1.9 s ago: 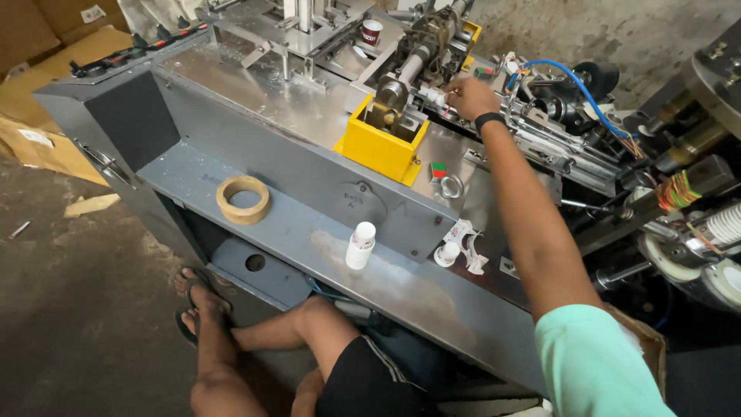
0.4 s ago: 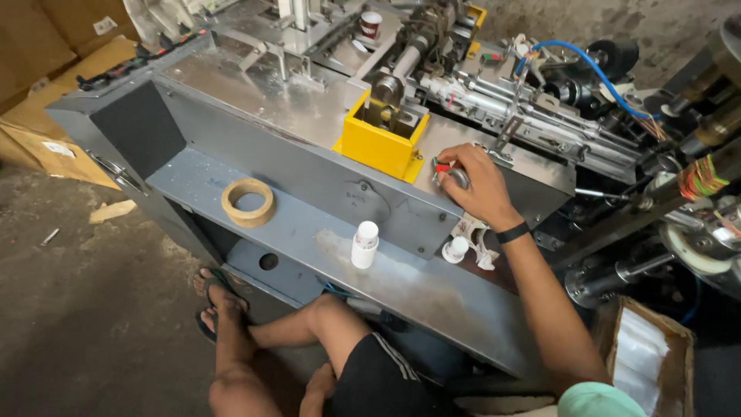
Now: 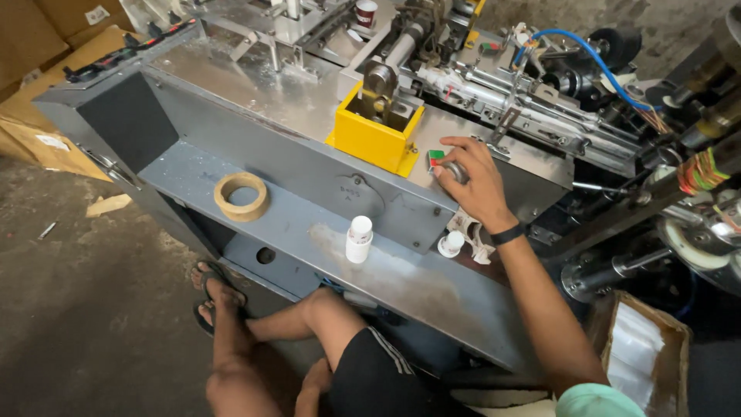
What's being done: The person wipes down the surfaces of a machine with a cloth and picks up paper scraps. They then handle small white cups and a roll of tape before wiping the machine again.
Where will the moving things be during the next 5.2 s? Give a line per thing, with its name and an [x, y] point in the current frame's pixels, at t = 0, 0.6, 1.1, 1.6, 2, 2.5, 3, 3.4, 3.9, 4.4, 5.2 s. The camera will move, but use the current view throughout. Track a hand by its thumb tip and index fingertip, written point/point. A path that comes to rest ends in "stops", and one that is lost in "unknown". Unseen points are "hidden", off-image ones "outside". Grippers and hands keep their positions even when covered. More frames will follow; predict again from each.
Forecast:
right hand: [439, 170]/[444, 164] [459, 167]/[457, 155] [479, 168]/[466, 162] [478, 168]/[466, 166] [480, 173]/[465, 167] [483, 170]/[465, 172] [486, 167]/[466, 170] [540, 150]/[545, 136] [559, 136]/[561, 135] [524, 139]/[526, 135] [543, 131]/[541, 128]

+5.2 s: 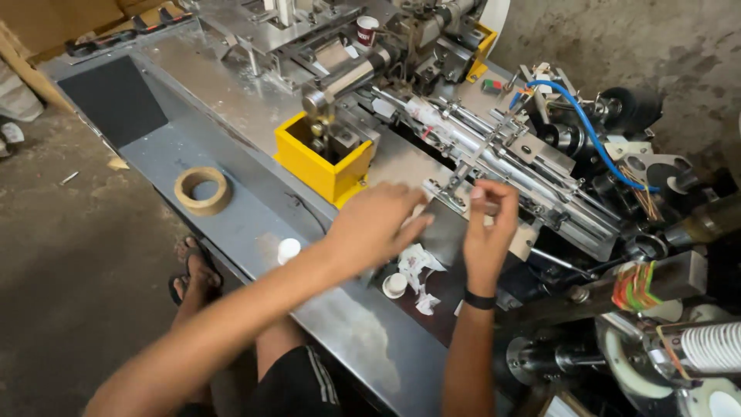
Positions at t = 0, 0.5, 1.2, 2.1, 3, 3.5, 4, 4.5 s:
curved white paper cup blank: [424, 112] [424, 112] [417, 113] [418, 249] hidden hidden hidden hidden
left hand: [428, 223]/[421, 204] [280, 392]/[284, 378] [258, 406]/[252, 404] [244, 409]/[240, 403] [263, 397]/[254, 391] [264, 400]/[256, 393] [262, 400]/[255, 393] [260, 395]/[253, 385]
right hand: [475, 190]/[479, 186] [450, 132]/[430, 116] [447, 136]/[437, 125] [428, 238]/[421, 217] [428, 106]/[432, 110] [406, 120]/[411, 118] [426, 124]/[431, 120] [433, 116]/[441, 118]

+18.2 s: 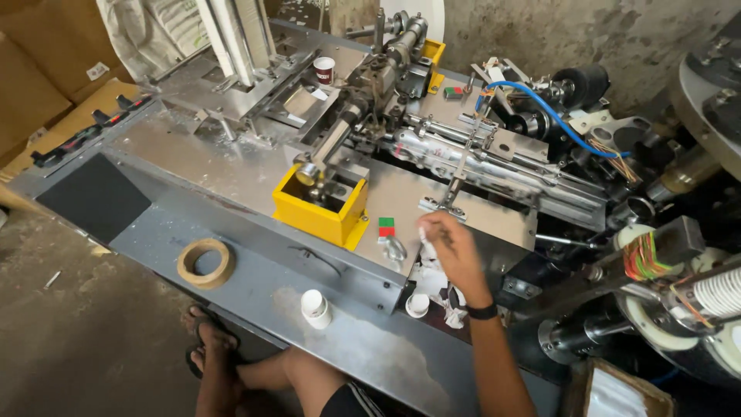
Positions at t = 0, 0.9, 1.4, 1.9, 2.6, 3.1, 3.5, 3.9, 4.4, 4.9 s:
small white paper cup: [418, 305] [418, 305] [418, 305] [418, 305] [371, 364] [367, 345] stops
bunch of crumpled white paper scraps: [440, 290] [435, 280] [432, 288] [425, 296] [440, 326] [419, 354] [428, 335] [419, 331] [416, 338] [416, 338]
right hand: [422, 234]/[416, 232] [419, 282]/[445, 256] [417, 292]/[430, 268] [414, 299]/[423, 277] [440, 321]/[447, 315] [416, 351]/[421, 342] [420, 335]/[432, 308] [414, 331]/[425, 310] [387, 249]/[403, 236] [394, 247]/[396, 238]

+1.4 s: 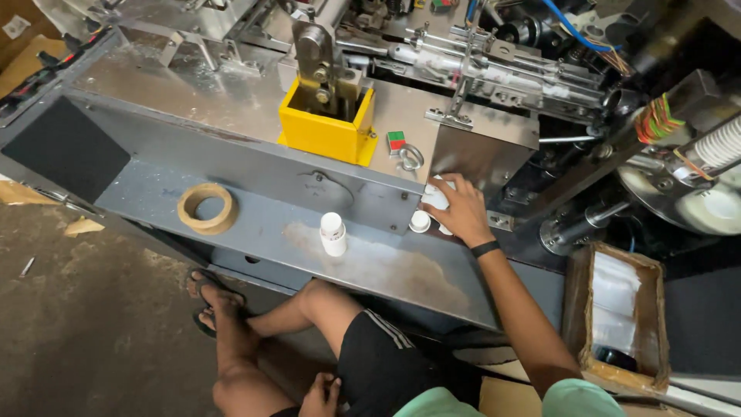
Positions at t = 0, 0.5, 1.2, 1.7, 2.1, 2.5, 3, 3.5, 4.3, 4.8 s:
small white paper cup: [420, 221] [420, 221] [387, 275] [380, 259] stops
bunch of crumpled white paper scraps: [438, 197] [431, 206] [449, 231] [433, 258] [439, 240] [429, 238] stops
left hand: [337, 376]/[330, 374] [337, 374]/[329, 372] [399, 283]/[385, 259] [399, 270]/[365, 247] [344, 348]/[328, 338] [336, 349]/[331, 352] [339, 356]/[334, 359] stops
right hand: [423, 204]/[432, 181] [419, 213]/[425, 191] [447, 228]/[453, 223] [428, 256]/[432, 248] [431, 242]/[439, 216] [423, 240]/[432, 219] [397, 152]/[411, 139] [403, 151]/[404, 142] stops

